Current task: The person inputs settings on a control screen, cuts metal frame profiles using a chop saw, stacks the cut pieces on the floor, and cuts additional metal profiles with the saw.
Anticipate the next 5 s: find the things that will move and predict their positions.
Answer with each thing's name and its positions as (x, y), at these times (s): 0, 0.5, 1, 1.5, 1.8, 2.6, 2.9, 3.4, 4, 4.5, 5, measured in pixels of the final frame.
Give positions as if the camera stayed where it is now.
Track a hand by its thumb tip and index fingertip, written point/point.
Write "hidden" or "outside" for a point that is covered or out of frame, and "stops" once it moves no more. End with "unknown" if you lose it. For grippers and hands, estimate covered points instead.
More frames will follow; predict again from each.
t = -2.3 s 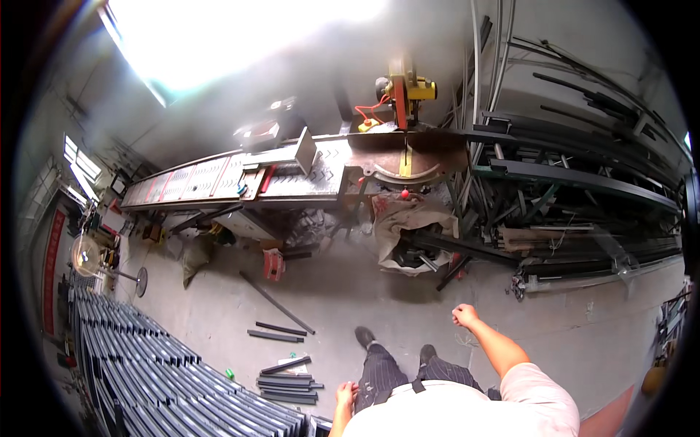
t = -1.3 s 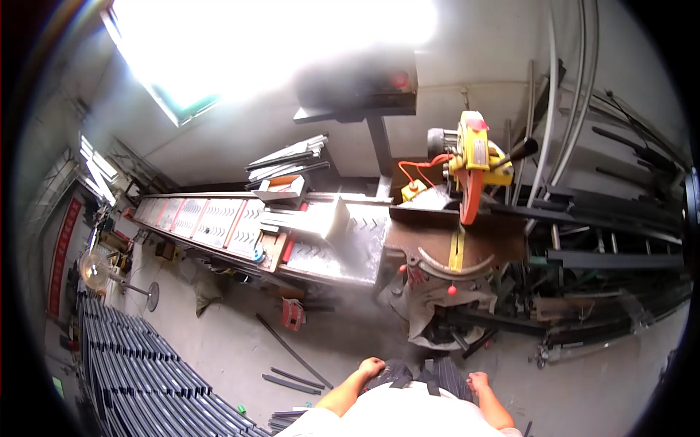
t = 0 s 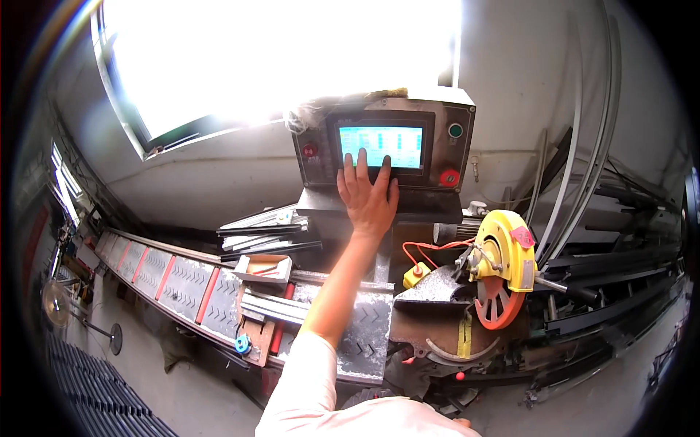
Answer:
yellow chop saw head with lever handle: (504, 260) (504, 260) (504, 260) (504, 260) (504, 260) (504, 260) (504, 260) (504, 260) (504, 260) (504, 260) (524, 257)
left hand: (387, 180)/(378, 160) (382, 202)/(377, 207) (380, 209)/(376, 204) (383, 210)/(377, 204) (381, 209)/(377, 204) (380, 210)/(376, 204) (381, 210)/(378, 204) (385, 211)/(380, 205) (362, 203)/(357, 197) (548, 286)/(540, 260) (583, 305)/(578, 297)
right hand: (455, 416)/(454, 420) (464, 400)/(461, 402) (458, 401)/(455, 403) (456, 397)/(454, 400) (455, 397)/(454, 400) (454, 400)/(452, 404) (455, 400)/(452, 403) (451, 403)/(449, 405) (444, 405)/(440, 409) (454, 406)/(451, 409) (519, 327)/(517, 328)

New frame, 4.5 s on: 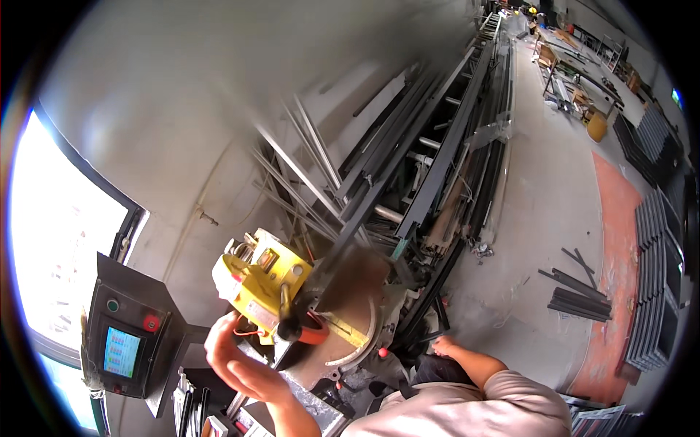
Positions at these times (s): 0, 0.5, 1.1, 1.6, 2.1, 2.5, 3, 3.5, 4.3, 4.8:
yellow chop saw head with lever handle: (260, 290) (262, 277) (263, 252) (260, 265) (269, 287) (269, 287) (269, 287) (269, 287) (269, 287) (308, 300)
long dark metal profile: (385, 177) (385, 177) (372, 170) (382, 196) (350, 260) (260, 373) (244, 381) (249, 365) (249, 376) (249, 368)
left hand: (228, 366)/(222, 324) (267, 358)/(288, 315) (278, 363)/(286, 324) (277, 364)/(283, 314) (323, 365)/(305, 356) (303, 377)/(285, 372) (283, 380)/(282, 380) (284, 379)/(282, 378) (292, 366)/(291, 365) (290, 369)/(288, 367)
right hand: (430, 345)/(432, 348) (389, 252)/(389, 255) (357, 211)/(362, 212) (369, 252)/(372, 255) (341, 312)/(343, 307) (316, 341)/(318, 341) (314, 345)/(320, 350) (317, 334)/(321, 341) (299, 255)/(303, 221) (406, 360)/(404, 335)

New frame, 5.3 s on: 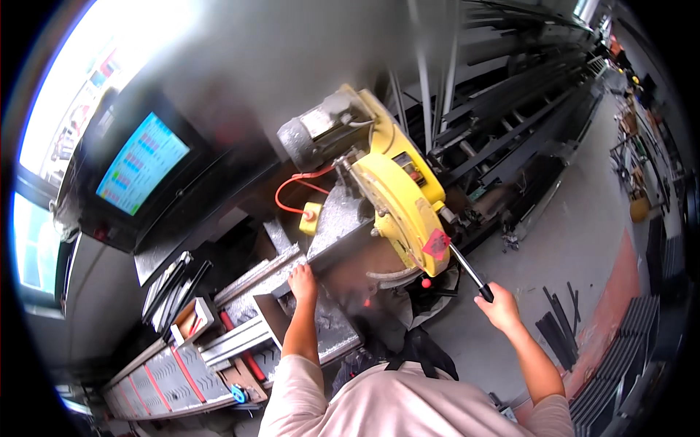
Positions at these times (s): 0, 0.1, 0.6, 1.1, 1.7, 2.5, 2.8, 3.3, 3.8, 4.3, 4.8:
yellow chop saw head with lever handle: (402, 210) (404, 210) (396, 210) (392, 207) (388, 208) (388, 170) (381, 165) (381, 164) (381, 160) stops
long dark metal profile: (465, 166) (471, 169) (499, 160) (523, 161) (521, 165) (482, 190) (479, 177) (475, 161) (472, 149) (440, 181) (341, 243)
short dark metal profile piece: hidden hidden hidden hidden hidden (345, 269) (348, 334) (344, 334) stops
left hand: (311, 276)/(305, 270) (310, 276)/(305, 270) (311, 277)/(304, 269) (310, 275)/(304, 269) (305, 271)/(303, 268) (323, 292)/(319, 290) (335, 347)/(330, 344) (348, 319)/(346, 311) (397, 221)/(403, 211) (346, 270)/(344, 269) (303, 279)/(302, 279)
right hand: (476, 299)/(485, 296) (475, 300)/(485, 297) (469, 300)/(479, 297) (463, 300)/(472, 295) (459, 297)/(467, 292) (490, 205)/(516, 192) (484, 181)/(504, 169) (498, 175)/(519, 166) (493, 174)/(511, 166) (491, 171)/(511, 166) (502, 160)/(517, 161)

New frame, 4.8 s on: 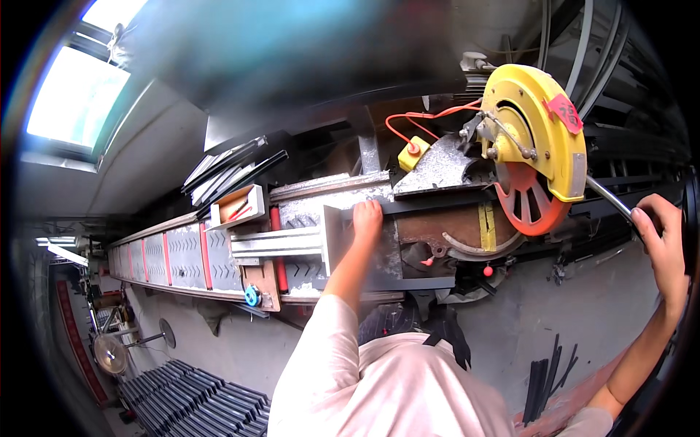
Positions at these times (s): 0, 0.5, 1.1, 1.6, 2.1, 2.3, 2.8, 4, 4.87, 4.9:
yellow chop saw head with lever handle: (534, 140) (529, 148) (509, 195) (499, 190) (499, 188) (497, 188) (498, 189) (527, 146) stops
long dark metal profile: (476, 198) (475, 196) (580, 191) (603, 193) (618, 197) (619, 204) (614, 205) hidden hidden hidden
short dark metal profile piece: hidden hidden hidden hidden hidden hidden hidden (435, 299) (388, 277) (389, 276)
left hand: (374, 210)/(373, 209) (375, 212)/(371, 206) (373, 214)/(368, 205) (366, 211)/(362, 204) (366, 210)/(361, 201) (367, 211)/(361, 201) (368, 208)/(363, 200) (384, 286)/(385, 280) (368, 283)/(374, 268) (368, 281)/(375, 267)
right hand: (637, 210)/(642, 218) (614, 250)/(626, 239) (529, 312)/(541, 307) (521, 309)/(531, 306) (514, 304)/(524, 301) (512, 304)/(521, 303) (510, 301)/(520, 299) (624, 204)/(638, 211) stops

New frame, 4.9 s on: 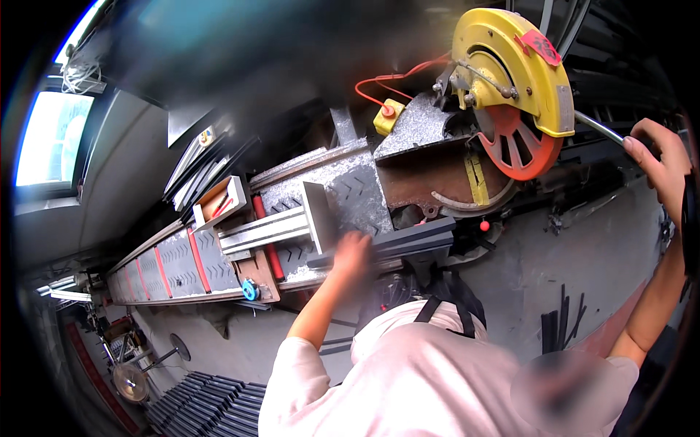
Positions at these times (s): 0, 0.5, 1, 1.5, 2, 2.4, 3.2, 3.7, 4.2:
yellow chop saw head with lever handle: (512, 84) (512, 81) (510, 77) (529, 75) (520, 76) (508, 80) (522, 85) (523, 95) (539, 90)
long dark metal profile: hidden hidden (579, 103) (589, 112) (490, 142) (444, 143) (463, 150) (470, 146) (481, 148)
left hand: (364, 253)/(368, 238) (363, 263)/(359, 248) (468, 173)/(469, 163) (478, 161)/(475, 150) (374, 194)/(371, 188) (360, 179)/(357, 176) (372, 180)/(364, 172) (362, 174)/(359, 173) (381, 180)/(367, 172)
right hand: (627, 139)/(642, 149) (627, 138)/(641, 149) (632, 138)/(644, 148) (631, 137)/(643, 144) (624, 133)/(638, 136) (634, 134)/(644, 145) (631, 143)/(646, 153) (617, 188)/(634, 193) (627, 145)/(647, 151)

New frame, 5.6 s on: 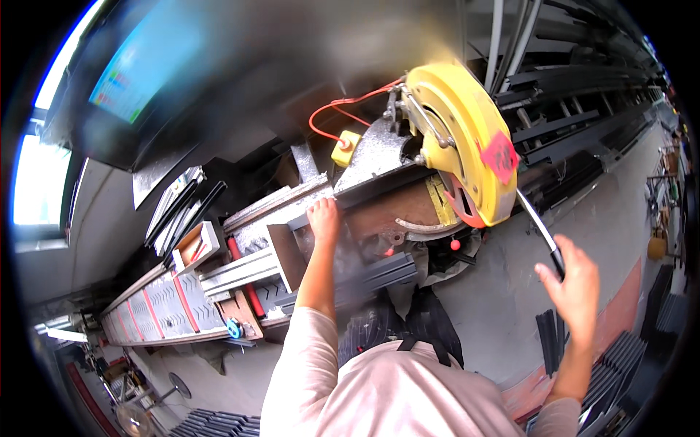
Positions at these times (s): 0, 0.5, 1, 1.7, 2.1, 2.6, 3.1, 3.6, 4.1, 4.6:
yellow chop saw head with lever handle: (462, 142) (451, 161) (450, 162) (447, 163) (443, 161) (445, 161) (441, 163) (454, 155) (440, 105) (452, 98)
long dark metal profile: (410, 177) (527, 134) (535, 138) (538, 140) (554, 139) (562, 141) (554, 141) (549, 137) hidden hidden
short dark metal profile piece: hidden hidden hidden hidden hidden hidden hidden (358, 188) (372, 223) (336, 287)
left hand: (339, 212)/(330, 205) (337, 213)/(327, 206) (337, 212)/(326, 205) (336, 212)/(325, 203) (335, 211)/(324, 203) (333, 211)/(322, 203) (333, 211)/(322, 203) (338, 209)/(328, 200) (363, 230)/(361, 229) (323, 302)/(317, 294)
right hand: (541, 267)/(559, 239) (510, 275)/(521, 268) (505, 276)/(515, 271) (501, 274)/(511, 269) (498, 274)/(507, 270) (494, 272)/(503, 268) (490, 270)/(499, 267) (513, 275)/(525, 267) (591, 163)/(605, 162) (593, 139)/(606, 136)

